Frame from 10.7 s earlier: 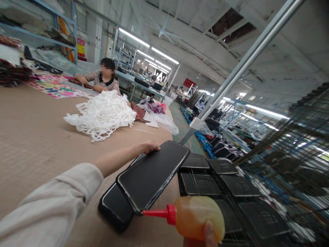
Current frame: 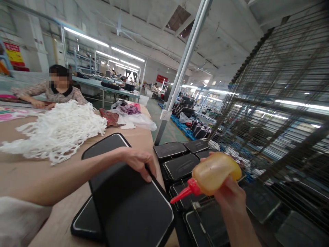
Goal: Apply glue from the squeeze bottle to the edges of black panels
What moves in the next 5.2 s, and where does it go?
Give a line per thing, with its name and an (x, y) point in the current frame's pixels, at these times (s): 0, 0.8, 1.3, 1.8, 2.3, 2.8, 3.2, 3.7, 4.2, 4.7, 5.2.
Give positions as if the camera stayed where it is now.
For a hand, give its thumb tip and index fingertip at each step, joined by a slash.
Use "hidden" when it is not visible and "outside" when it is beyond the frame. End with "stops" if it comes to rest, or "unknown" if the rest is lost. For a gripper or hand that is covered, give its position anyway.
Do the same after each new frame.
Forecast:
glue squeeze bottle with red nozzle: (213, 174) (191, 171) (189, 172) (196, 176) (193, 177) (193, 182) (193, 182) (195, 187) (194, 185) (189, 180) (184, 177)
black rounded panel: (126, 196) (108, 200) (100, 200) (101, 197) (102, 194) (103, 190) (102, 187) (102, 182) (108, 186) (110, 190) (112, 192)
left hand: (154, 188)/(156, 190) (136, 194)/(140, 195) (125, 191)/(133, 192) (126, 174)/(125, 178) (126, 167)/(122, 171) (127, 164)/(125, 169) (126, 161)/(124, 167) (124, 157)/(125, 163) (127, 155)/(130, 159) stops
right hand: (226, 174)/(214, 157) (202, 169)/(191, 148) (200, 170)/(190, 151) (202, 176)/(205, 161) (199, 178)/(202, 167) (198, 183)/(202, 169) (199, 184)/(202, 171) (196, 190)/(203, 181) (196, 187)/(206, 184) (192, 182)/(201, 178) (188, 177)/(195, 174)

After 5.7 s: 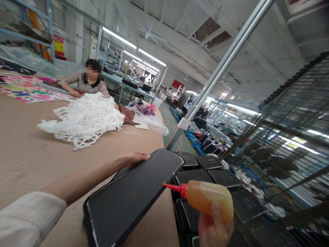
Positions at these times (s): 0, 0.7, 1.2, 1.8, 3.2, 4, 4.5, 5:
glue squeeze bottle with red nozzle: (207, 198) (204, 200) (203, 203) (200, 206) (186, 211) (205, 186) (207, 202) (173, 202)
black rounded panel: (136, 194) (137, 193) (143, 187) (143, 182) (148, 164) (145, 182) (146, 170) (153, 156)
left hand: (153, 158)/(152, 163) (152, 157)/(151, 161) (153, 155)/(152, 159) (151, 152)/(150, 156) (140, 144)/(141, 149) (153, 149)/(151, 154) (145, 145)/(147, 147) (138, 149)/(141, 148)
right hand: (215, 201)/(220, 196) (204, 204)/(213, 199) (204, 208)/(208, 202) (201, 211)/(208, 203) (195, 213)/(200, 207) (212, 185)/(214, 180) (219, 204)/(215, 196) (186, 205)/(175, 199)

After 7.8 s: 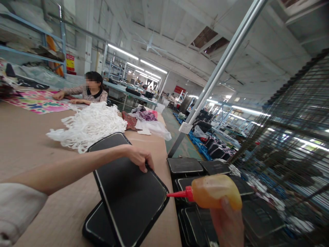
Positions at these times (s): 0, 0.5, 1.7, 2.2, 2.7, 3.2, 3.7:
glue squeeze bottle with red nozzle: (214, 191) (216, 195) (214, 205) (213, 207) (213, 209) (214, 210) (212, 211)
black rounded panel: (128, 191) (127, 193) (125, 192) (123, 189) (121, 185) (120, 183) (119, 186)
left hand: (145, 176)/(154, 177) (144, 173)/(152, 178) (143, 172)/(149, 178) (141, 170)/(148, 175) (140, 167)/(146, 171) (140, 166)/(145, 169) (140, 165)/(146, 167)
right hand: (221, 195)/(224, 184) (224, 197)/(230, 189) (209, 217)/(217, 217) (208, 218)/(215, 214) (207, 215)/(218, 213) (210, 215)/(217, 216) (214, 212)/(225, 210)

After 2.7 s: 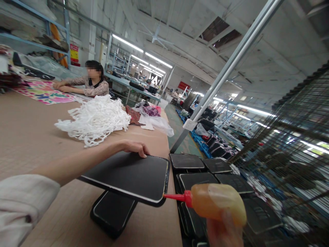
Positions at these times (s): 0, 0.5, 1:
right hand: (210, 209)/(220, 207) (212, 209)/(218, 210) (217, 206)/(228, 205)

